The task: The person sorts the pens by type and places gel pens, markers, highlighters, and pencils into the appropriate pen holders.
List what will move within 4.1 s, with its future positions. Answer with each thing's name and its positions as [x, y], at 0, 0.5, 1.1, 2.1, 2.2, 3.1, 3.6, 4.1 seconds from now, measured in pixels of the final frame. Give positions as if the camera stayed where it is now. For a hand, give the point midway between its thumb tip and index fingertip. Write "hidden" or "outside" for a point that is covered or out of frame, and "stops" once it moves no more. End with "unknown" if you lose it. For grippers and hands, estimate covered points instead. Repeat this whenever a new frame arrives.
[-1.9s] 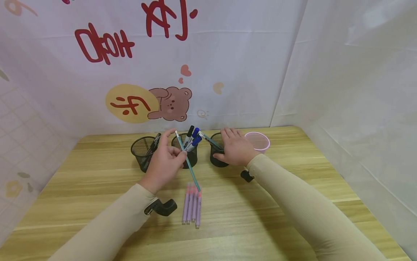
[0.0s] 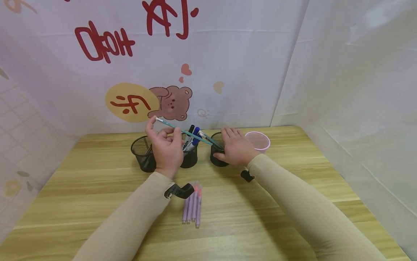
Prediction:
teal pencil with white eraser: [183, 132] [189, 133] [197, 135] [203, 139] [204, 139] [213, 143] stops
left hand: [167, 121] [172, 123] [181, 125] [188, 129] [189, 129] [194, 136] [201, 147] [200, 159]

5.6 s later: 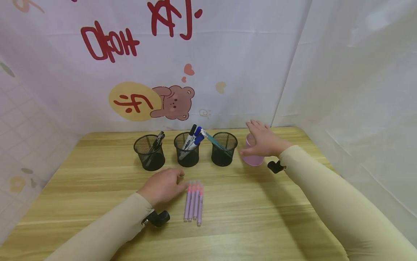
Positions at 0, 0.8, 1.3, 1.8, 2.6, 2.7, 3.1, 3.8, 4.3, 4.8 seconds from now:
purple highlighter with pink tip: [188, 202] [188, 202] [188, 202] [189, 202] [185, 202] [185, 202] [183, 202] [182, 195] [184, 186] [192, 168]
left hand: [186, 180] [186, 183] [189, 183] [191, 185] [187, 188] [186, 188] [185, 188] [186, 179] [188, 169] [193, 155]
right hand: [245, 137] [255, 141] stops

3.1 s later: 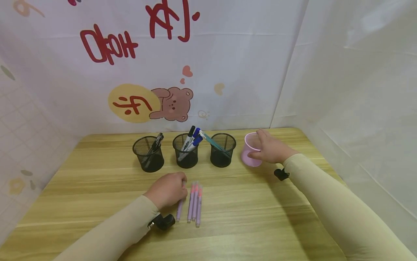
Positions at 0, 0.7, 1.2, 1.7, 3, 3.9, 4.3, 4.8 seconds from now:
purple highlighter with pink tip: [181, 202] [180, 196] [182, 187] [189, 169] [213, 139] [238, 137] [243, 140] [248, 142]
left hand: [184, 189] [185, 180] [186, 170] [191, 156] [203, 130] [231, 131] [236, 131] [241, 134]

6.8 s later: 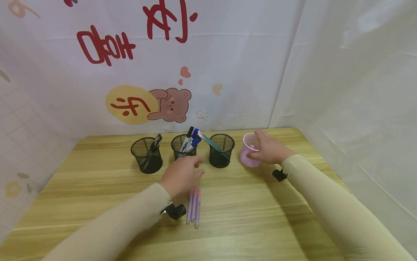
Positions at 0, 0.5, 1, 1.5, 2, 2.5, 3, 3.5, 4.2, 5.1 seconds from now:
purple highlighter with pink tip: [190, 204] [190, 204] [190, 204] [189, 204] [189, 204] [185, 205] [183, 199] [185, 185] [194, 168] [210, 150]
left hand: [205, 167] [193, 182] [193, 187] [193, 190] [192, 192] [187, 194] [187, 188] [191, 169] [198, 153] [205, 138]

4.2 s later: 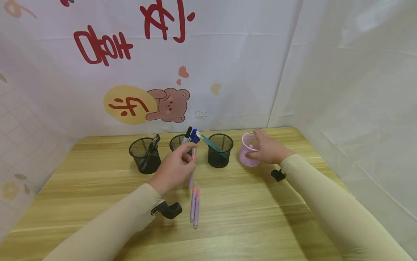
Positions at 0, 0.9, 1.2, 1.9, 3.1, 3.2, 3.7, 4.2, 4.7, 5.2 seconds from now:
purple highlighter with pink tip: [192, 168] [208, 151] [210, 146] [222, 138] [237, 137] [238, 138] [242, 140] [244, 141] [247, 143] [252, 145]
left hand: [197, 154] [203, 138] [206, 134] [219, 131] [231, 131] [231, 131] [234, 132] [236, 135] [238, 136] [240, 140]

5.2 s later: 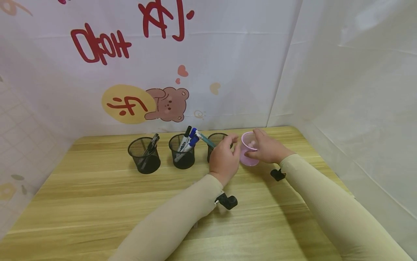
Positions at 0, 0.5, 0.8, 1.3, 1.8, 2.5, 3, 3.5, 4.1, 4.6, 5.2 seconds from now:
purple highlighter with pink tip: hidden hidden [193, 203] [193, 203] [192, 203] [192, 203] [189, 203] [188, 202] [187, 195] [189, 188] [193, 178]
left hand: [240, 140] [229, 156] [210, 167] [196, 186] [196, 189] [193, 189] [193, 189] [193, 190] [191, 181] [193, 173] [195, 165]

